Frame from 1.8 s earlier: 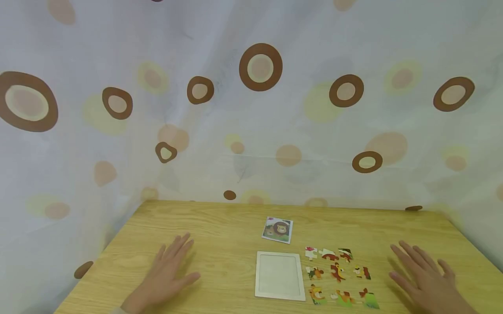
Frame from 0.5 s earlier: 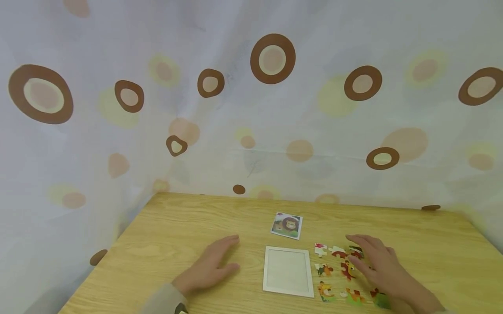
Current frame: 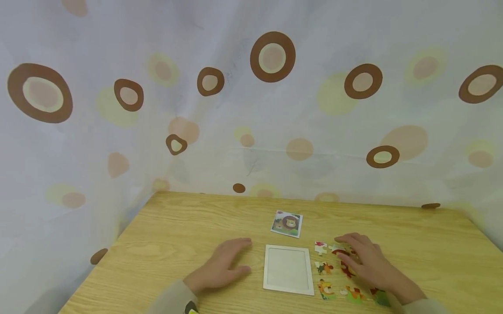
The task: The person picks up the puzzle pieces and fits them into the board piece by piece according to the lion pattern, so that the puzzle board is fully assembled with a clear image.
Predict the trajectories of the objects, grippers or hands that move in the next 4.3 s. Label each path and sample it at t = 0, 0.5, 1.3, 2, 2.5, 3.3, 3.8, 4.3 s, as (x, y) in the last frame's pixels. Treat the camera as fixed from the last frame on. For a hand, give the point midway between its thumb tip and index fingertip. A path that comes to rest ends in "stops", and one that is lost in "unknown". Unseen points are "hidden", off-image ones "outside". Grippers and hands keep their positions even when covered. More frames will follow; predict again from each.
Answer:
white puzzle piece with pink mark: (321, 248) (321, 248) (321, 247) (316, 246) (304, 251) (280, 256) (274, 256) (272, 254)
left hand: (256, 250) (268, 253) (274, 257) (274, 257) (275, 261) (275, 264) stops
right hand: (336, 244) (327, 245) (321, 244) (317, 240) (306, 241) (285, 249) (280, 248) (279, 246)

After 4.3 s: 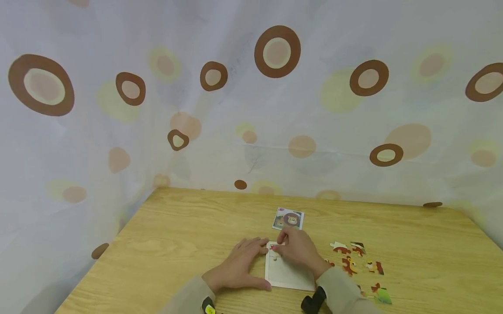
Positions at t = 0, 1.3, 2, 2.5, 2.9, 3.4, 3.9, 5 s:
white puzzle piece with brown mane arc: (340, 248) (340, 248) (340, 248) (339, 247) (339, 246) (339, 247) (337, 246) (301, 250)
right hand: (280, 243) (286, 241) (319, 241) (340, 243) (341, 245) (343, 245) (341, 241) (306, 241)

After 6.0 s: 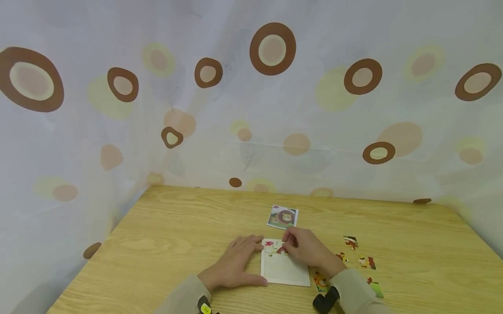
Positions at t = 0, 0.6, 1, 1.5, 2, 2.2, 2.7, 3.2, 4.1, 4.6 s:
right hand: (288, 240) (287, 240) (283, 241) (283, 248) (282, 248) (282, 249) (283, 247) (282, 248) (296, 240) (333, 226)

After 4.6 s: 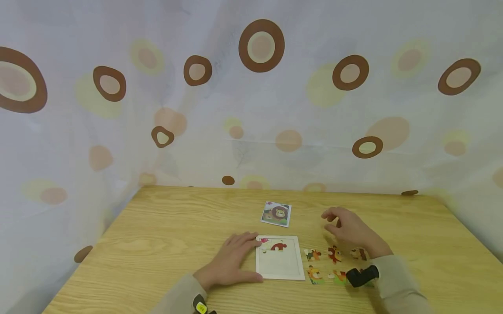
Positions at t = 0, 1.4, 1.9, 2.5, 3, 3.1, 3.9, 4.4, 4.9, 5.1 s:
puzzle corner piece with dark green leaves: hidden (332, 233) (311, 236) (293, 243) (289, 244) stops
right hand: (325, 220) (329, 225) (314, 227) (296, 236) (292, 237) (292, 237) (291, 238) (290, 241) stops

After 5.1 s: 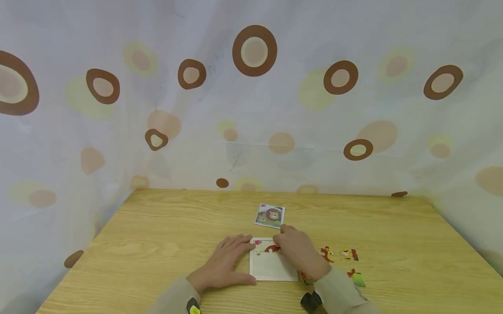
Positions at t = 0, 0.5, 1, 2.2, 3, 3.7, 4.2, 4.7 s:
green and orange puzzle piece: (305, 256) (305, 256) (305, 256) (305, 256) (305, 256) (303, 253) (297, 240) (275, 249)
right hand: (284, 246) (283, 244) (285, 245) (283, 243) (292, 238) (306, 249) (297, 240) (276, 241)

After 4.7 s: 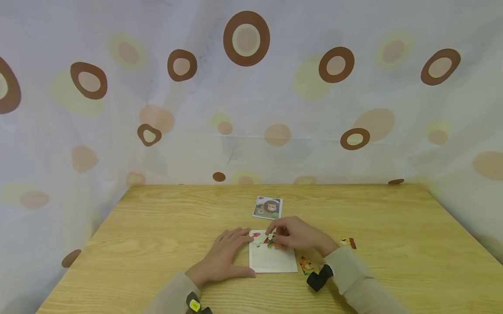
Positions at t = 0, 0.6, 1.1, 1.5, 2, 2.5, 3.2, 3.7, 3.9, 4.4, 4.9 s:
green and orange puzzle piece: (273, 242) (262, 249) stops
right hand: (274, 234) (266, 241) (263, 242) (264, 243) (264, 242) (265, 242) (264, 240) (275, 225) (284, 223) (306, 225) (315, 242)

